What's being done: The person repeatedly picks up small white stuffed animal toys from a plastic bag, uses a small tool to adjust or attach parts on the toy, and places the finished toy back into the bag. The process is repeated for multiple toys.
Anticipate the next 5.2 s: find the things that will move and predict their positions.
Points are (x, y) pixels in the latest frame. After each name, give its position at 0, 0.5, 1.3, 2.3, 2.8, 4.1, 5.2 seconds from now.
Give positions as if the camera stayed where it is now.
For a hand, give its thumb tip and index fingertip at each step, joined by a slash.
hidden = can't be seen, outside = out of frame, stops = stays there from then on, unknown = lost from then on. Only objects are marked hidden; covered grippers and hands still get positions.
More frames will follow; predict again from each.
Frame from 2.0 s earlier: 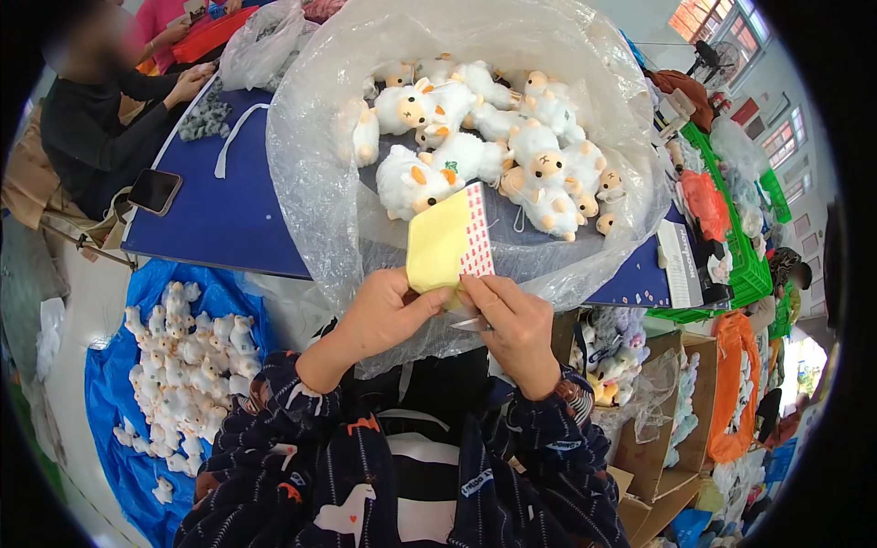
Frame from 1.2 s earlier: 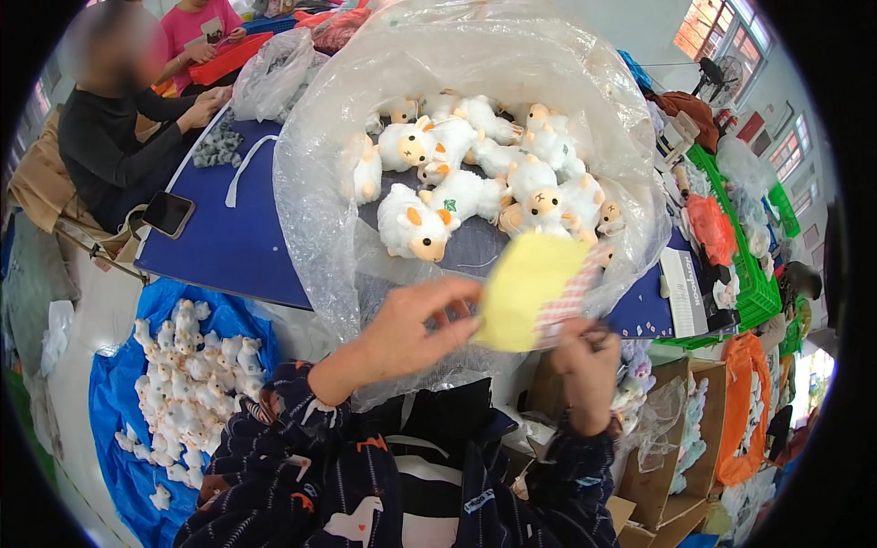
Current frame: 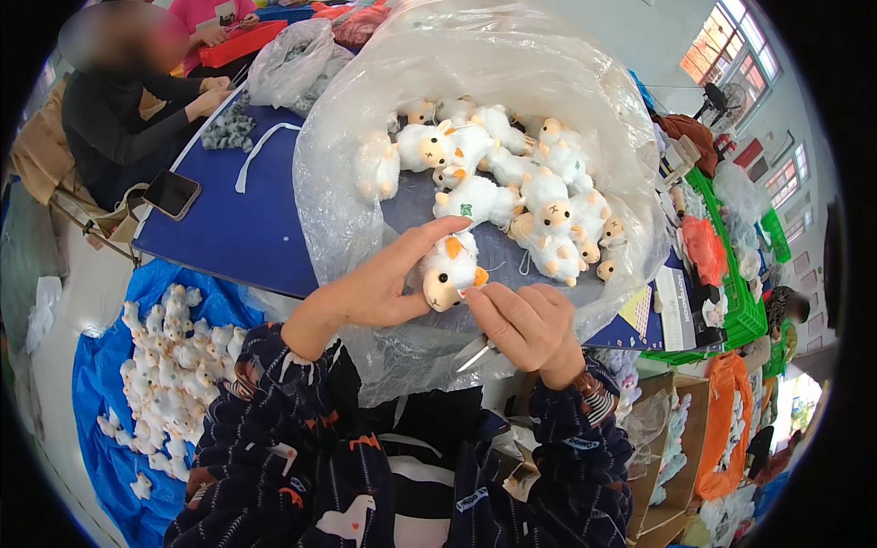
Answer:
small metal thread snips: (476, 358) (473, 337) (476, 345) (491, 361) (474, 361) (482, 329) (488, 355)
white plush sheep: (451, 269) (451, 273) (453, 276) (454, 275) (453, 277) (440, 262) (462, 294)
left hand: (441, 301)/(462, 220) (442, 310)/(472, 232) (442, 309)/(474, 237) (444, 305)/(464, 244) (445, 303)/(479, 241) (439, 268)/(421, 213) (435, 304)/(451, 298)
right hand: (490, 310)/(472, 289) (490, 308)/(470, 288) (489, 307)/(477, 286) (485, 328)/(479, 313) (484, 315)/(466, 302) (455, 317)/(479, 287) (462, 339)/(472, 329)

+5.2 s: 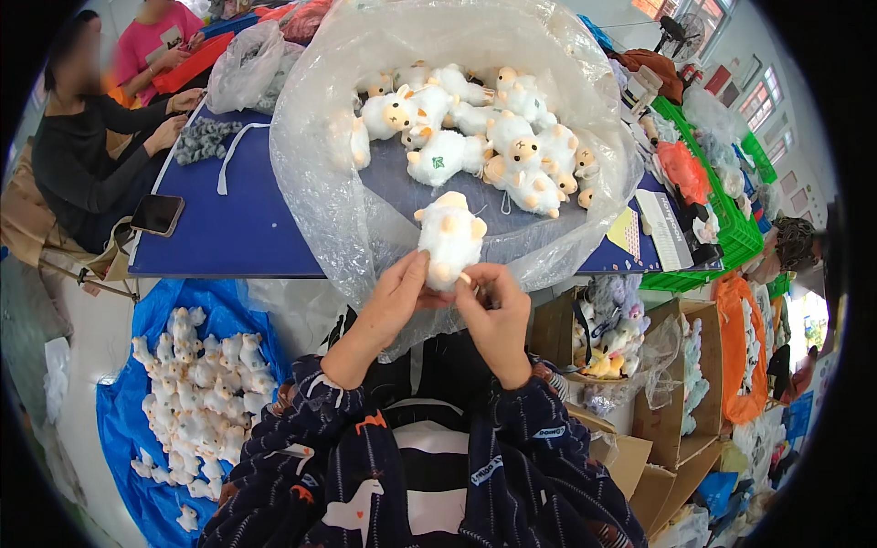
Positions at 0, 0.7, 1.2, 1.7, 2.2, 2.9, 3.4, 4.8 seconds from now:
small metal thread snips: (486, 296) (554, 291) (645, 433) (624, 338) (536, 156) (528, 202) (472, 232) (458, 251)
white plush sheep: (449, 241) (493, 249) (674, 406) hidden hidden hidden hidden hidden
white plush sheep: (514, 137) (514, 137) (514, 137) (514, 137) (511, 138) (455, 165) (422, 228) (424, 224)
left hand: (426, 258)/(441, 251) (435, 292)/(438, 286) (382, 224)/(385, 217) (410, 233)/(413, 220) (412, 252)/(410, 233) (400, 237)/(385, 191) (435, 265)/(405, 217) (408, 247)/(400, 213)
right hand: (458, 285)/(467, 274) (518, 289)/(520, 285) (670, 421)/(666, 422) (665, 377)/(661, 373) (530, 153)/(539, 136) (505, 207)/(499, 163) (435, 240)/(445, 194) (427, 249)/(444, 244)

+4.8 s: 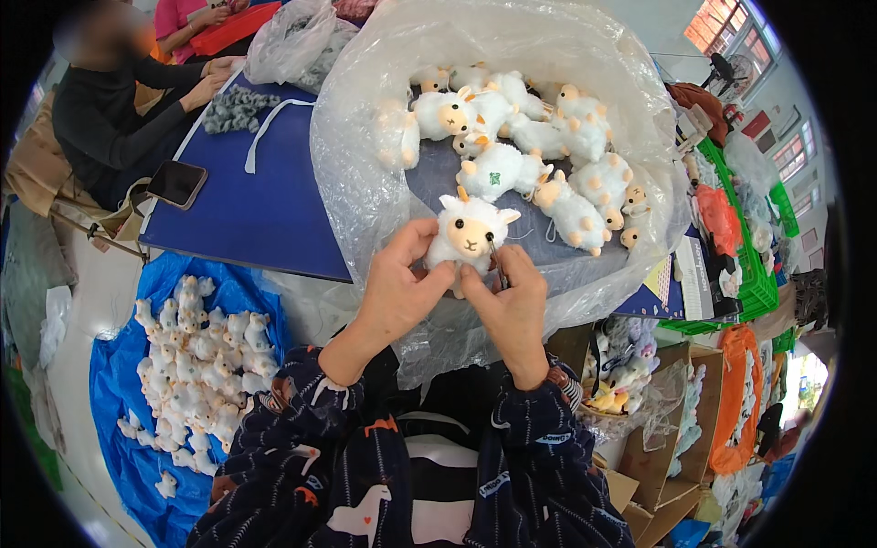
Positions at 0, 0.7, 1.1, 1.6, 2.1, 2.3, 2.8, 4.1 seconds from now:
small metal thread snips: (499, 275) (480, 280) (484, 280) (478, 269) (476, 273) (479, 271) (480, 267) (470, 266)
white plush sheep: (466, 238) (461, 235) (464, 236) (469, 237) (454, 222) stops
left hand: (448, 263)/(444, 224) (465, 279)/(439, 216) (462, 280)/(436, 213) (467, 275)/(441, 218) (458, 263)/(434, 209) (463, 265)/(436, 212) stops
right hand: (467, 268)/(486, 266) (482, 300)/(491, 275) (483, 295)/(492, 275) (479, 287)/(492, 280) (470, 279)/(480, 262) (479, 281)/(488, 264) (480, 280)/(492, 264) (462, 271)/(472, 251)

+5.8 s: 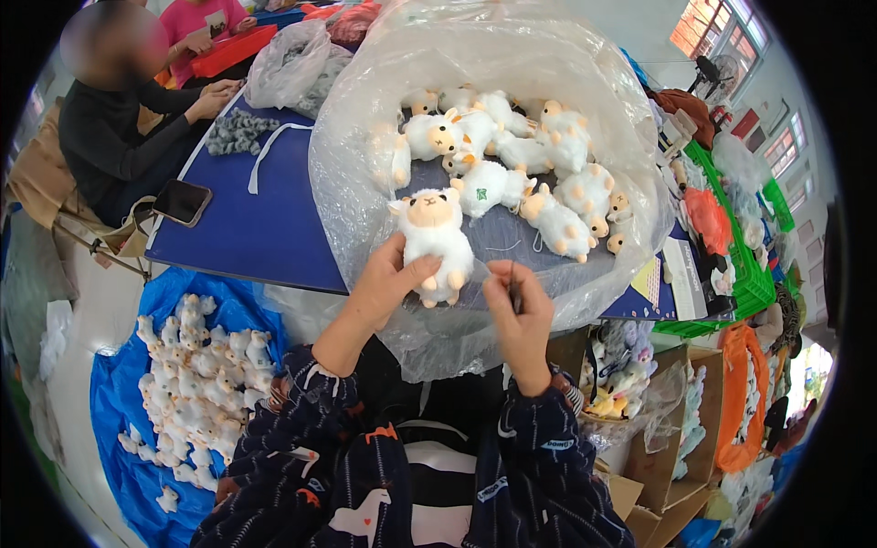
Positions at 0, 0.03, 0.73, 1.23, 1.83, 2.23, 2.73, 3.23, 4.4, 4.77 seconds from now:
small metal thread snips: (514, 292) (509, 298) (499, 330) (637, 472) (577, 382) (487, 266) (488, 258) (486, 261) (541, 274) (527, 290)
white plush sheep: (436, 244) (436, 245) (463, 266) (659, 423) hidden hidden hidden hidden hidden hidden
white plush sheep with green clover: (491, 188) (491, 188) (491, 188) (491, 188) (483, 219) (457, 227) (453, 222) (452, 233) (469, 279) (463, 284)
left hand: (439, 264)/(438, 241) (437, 255)/(438, 237) (451, 249)/(470, 260) (441, 191)/(437, 161) (462, 225)/(453, 223) (426, 275)/(430, 274) (440, 268)/(436, 220) (442, 282)/(435, 236) (439, 309)/(441, 256) (439, 276)/(440, 252)
right hand: (482, 282)/(488, 265) (477, 293)/(488, 272) (481, 319)/(492, 301) (665, 451)/(657, 460) (643, 380)/(641, 373) (470, 273)/(481, 249) (457, 257)/(463, 246) (461, 258)/(468, 251) (508, 267)/(503, 257) (489, 283)/(492, 268)

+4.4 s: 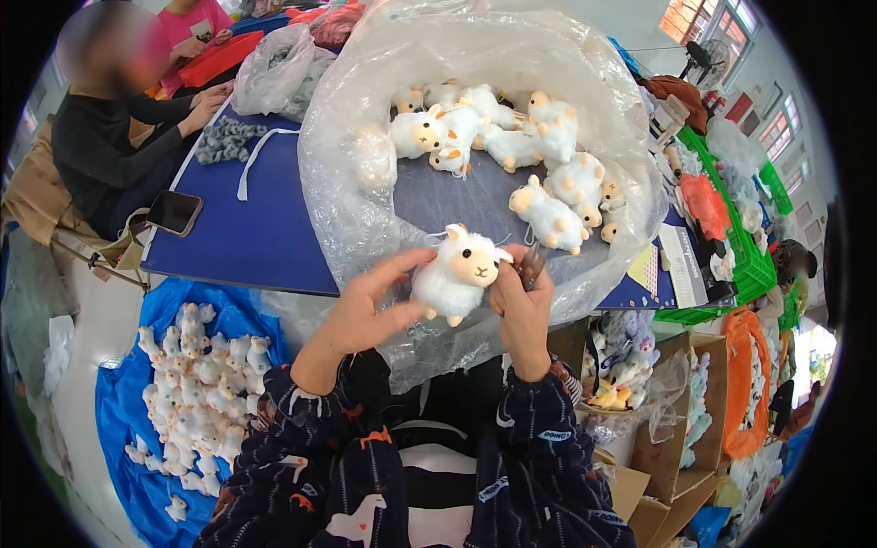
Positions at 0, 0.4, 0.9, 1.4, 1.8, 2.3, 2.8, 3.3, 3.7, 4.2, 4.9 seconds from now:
small metal thread snips: (532, 267) (518, 284) (514, 301) (513, 278) (489, 293) (493, 277) (475, 316) (505, 308) (516, 285) (482, 299) (533, 273)
white plush sheep with green clover: (458, 275) (450, 282) (448, 289) (442, 244) (437, 243) (445, 232) (432, 255) (448, 287) (450, 274) (424, 265) (232, 421)
left hand: (430, 307)/(429, 254) (427, 274)/(427, 250) (421, 287)/(425, 272) (446, 277)/(434, 232) (445, 254)/(439, 233) (424, 275)/(421, 238) (426, 257)/(417, 223) (446, 316)/(446, 268) (437, 299)/(439, 242) (398, 234)/(410, 222) (303, 263)/(362, 234)
right hand: (498, 261)/(493, 251) (479, 278)/(481, 263) (479, 292)/(479, 282) (477, 272)/(486, 246) (453, 291)/(468, 259) (467, 270)/(475, 257) (454, 305)/(463, 291) (475, 304)/(481, 285) (477, 283)/(478, 270) (447, 298)/(457, 272) (551, 234)/(567, 206)

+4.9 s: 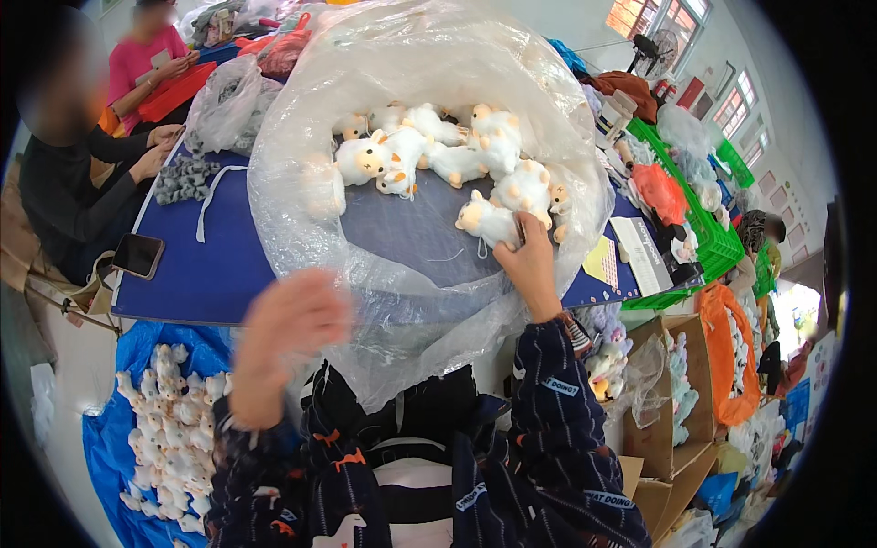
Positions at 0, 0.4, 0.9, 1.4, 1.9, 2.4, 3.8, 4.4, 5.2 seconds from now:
small metal thread snips: (489, 284) (510, 270) (467, 278) (475, 265) (454, 279) (472, 275) (453, 271) (459, 259) hidden
white plush sheep with green clover: (223, 453) (155, 523) stops
white plush sheep: (491, 222) (470, 245) (411, 255) (415, 267) (392, 233) (416, 224) (407, 259) (407, 262) (401, 249)
left hand: (262, 298)/(316, 264) (461, 240)/(453, 223) (396, 283)/(397, 270) (402, 284)/(399, 268) (388, 237)/(392, 221) (427, 268)/(402, 218) (402, 272)/(400, 251) (401, 273)/(399, 252) (391, 236)/(397, 222)
right hand: (505, 244)/(519, 215) (487, 279)/(499, 234) (436, 272)/(437, 267) (445, 259)/(437, 258) (423, 271)/(434, 239) (441, 271)/(448, 249) (429, 266)/(432, 253) (430, 256)/(429, 258) (431, 267)/(424, 245)

